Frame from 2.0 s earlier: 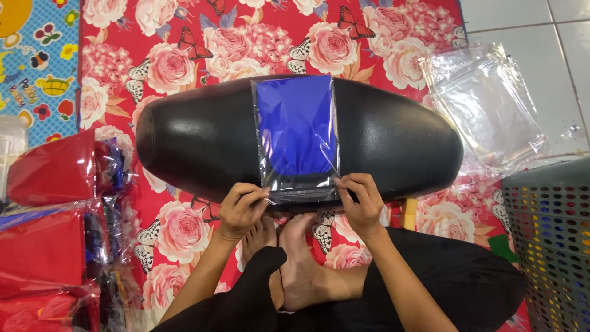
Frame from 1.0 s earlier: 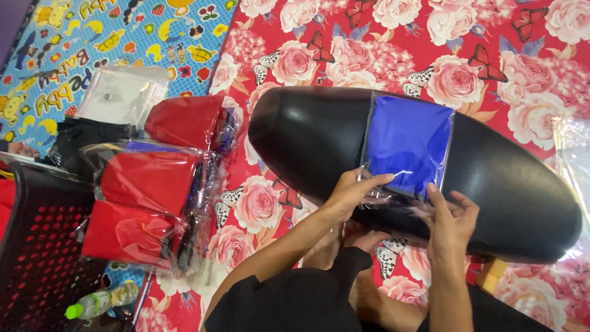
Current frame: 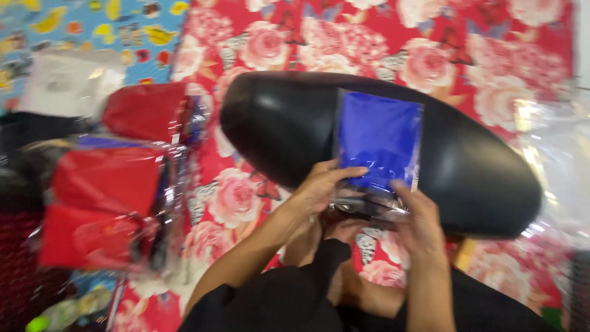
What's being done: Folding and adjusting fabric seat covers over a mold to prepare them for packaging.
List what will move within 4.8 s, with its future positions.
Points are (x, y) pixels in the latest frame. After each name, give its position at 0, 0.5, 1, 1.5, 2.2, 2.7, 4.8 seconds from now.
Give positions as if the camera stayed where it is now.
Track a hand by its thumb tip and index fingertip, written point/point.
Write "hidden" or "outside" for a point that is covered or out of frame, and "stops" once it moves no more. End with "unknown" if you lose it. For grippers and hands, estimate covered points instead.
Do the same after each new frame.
blue seat cover in clear plastic bag: (378, 148) (206, 68) (139, 111) (136, 113) (175, 113) stops
left hand: (367, 171)/(361, 164) (206, 93)/(199, 83) (140, 113)/(147, 112) (157, 126)/(163, 123) (353, 234)/(361, 223) (359, 232)/(361, 221) (181, 183)/(172, 173)
right hand: (396, 185)/(398, 185) (467, 195)/(424, 192) (457, 198)/(419, 194) (450, 200)/(416, 194) (473, 219)/(456, 210) outside unknown

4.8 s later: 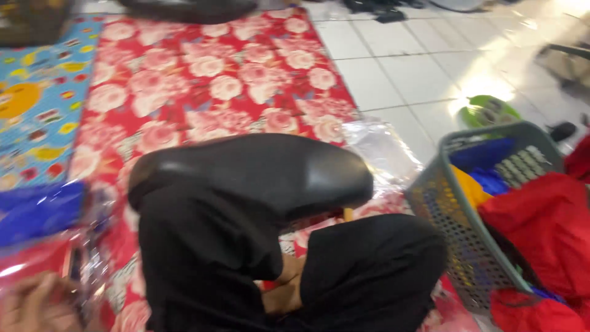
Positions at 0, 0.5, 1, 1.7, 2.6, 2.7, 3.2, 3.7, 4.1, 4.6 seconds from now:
red seat cover with black elastic trim: hidden hidden (212, 87) (265, 183) (263, 173) (261, 171) (263, 171) (260, 175) (259, 175) (263, 172)
left hand: (66, 286)/(53, 278) (289, 198)/(260, 164) (154, 170)/(156, 163) (235, 173)/(228, 160) (226, 167)/(228, 162) (223, 167)/(228, 159) (254, 177)/(256, 164) (239, 176)/(246, 182) (238, 178)/(245, 178) (250, 186)/(248, 177)

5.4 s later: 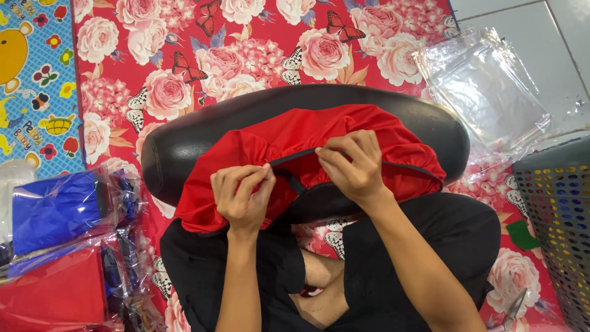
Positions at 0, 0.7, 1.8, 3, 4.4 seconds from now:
red seat cover with black elastic trim: (306, 162) (297, 169) (306, 159) (281, 174) (290, 174)
left hand: (263, 160)/(268, 168) (262, 166)/(263, 160) (277, 177)/(278, 164) (235, 162)/(238, 170) (249, 167)/(256, 181)
right hand: (317, 142)/(319, 152) (317, 147)/(315, 148) (339, 151)/(336, 141) (330, 136)/(331, 149) (325, 148)/(324, 165)

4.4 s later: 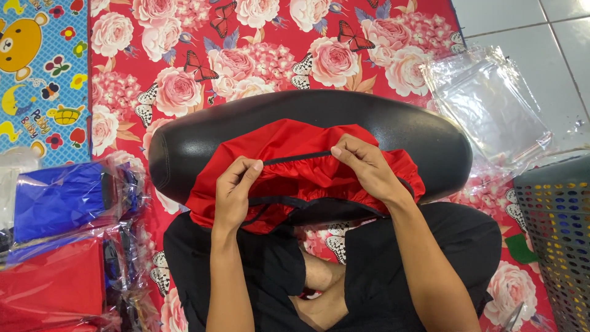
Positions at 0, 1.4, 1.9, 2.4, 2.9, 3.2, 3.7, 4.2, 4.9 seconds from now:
red seat cover with black elastic trim: (301, 172) (297, 169) (297, 169) (293, 169) (292, 169) (292, 169) (290, 166) (291, 168) (285, 170)
left hand: (261, 162)/(267, 177) (256, 165)/(262, 172) (251, 165)/(256, 169) (270, 166)/(274, 169) (275, 169)/(276, 171) (268, 167)/(279, 166) (305, 171)/(306, 171) (259, 162)/(264, 171) (262, 162)/(267, 154)
right hand: (335, 148)/(334, 165) (337, 139)/(340, 151) (344, 136)/(347, 145) (331, 147)/(326, 158) (330, 153)/(326, 162) (334, 143)/(329, 142) (319, 160)/(322, 169) (344, 140)/(344, 149) (334, 139)/(330, 141)

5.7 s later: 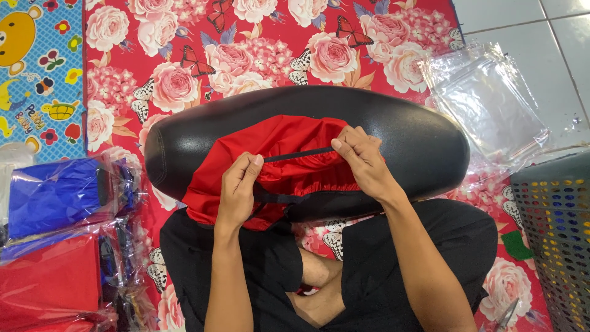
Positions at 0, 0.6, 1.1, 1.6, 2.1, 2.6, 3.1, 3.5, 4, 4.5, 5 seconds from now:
red seat cover with black elastic trim: (278, 164) (279, 165) (281, 160) (280, 161) (286, 170) (311, 170) (286, 165) (273, 171) (264, 171) (263, 170) (283, 166)
left hand: (258, 156)/(263, 180) (287, 174)/(282, 166) (301, 180)/(297, 166) (280, 161)/(282, 168) (250, 162)/(254, 169) (250, 170)/(253, 173) (286, 165)/(288, 161) (277, 165)/(283, 169) (274, 163)/(281, 170) (271, 171)/(273, 166) (315, 192)/(297, 190)
right hand: (336, 136)/(340, 163) (326, 149)/(322, 152) (347, 140)/(346, 148) (330, 148)/(331, 158) (348, 140)/(347, 152) (376, 141)/(372, 154) (334, 154)/(334, 150) (332, 153)/(332, 169) (331, 151)/(335, 169) (321, 165)/(321, 164) (333, 161)/(336, 166)

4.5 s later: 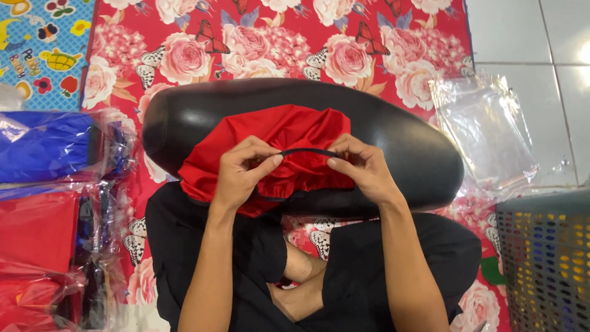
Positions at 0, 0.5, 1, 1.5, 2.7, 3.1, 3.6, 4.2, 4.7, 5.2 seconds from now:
red seat cover with black elastic trim: (271, 155) (296, 152) (301, 149) (282, 158) (280, 158) (285, 155) (287, 156) (280, 152) stops
left hand: (279, 158)/(281, 154) (321, 184)/(304, 178) (284, 153)/(287, 161) (261, 146)/(264, 156) (274, 152)/(278, 163) (268, 153)/(270, 165) (287, 162)/(287, 153) (312, 176)/(301, 165) (292, 154)/(291, 162) (310, 165)/(313, 162)
right hand: (328, 160)/(328, 160) (345, 156)/(346, 161) (355, 148)/(352, 156) (350, 148)/(353, 155) (338, 150)/(332, 163) (343, 151)/(338, 166) (338, 159)/(335, 155) (342, 161)/(347, 165) (338, 158)/(339, 160) (338, 164)/(332, 164)

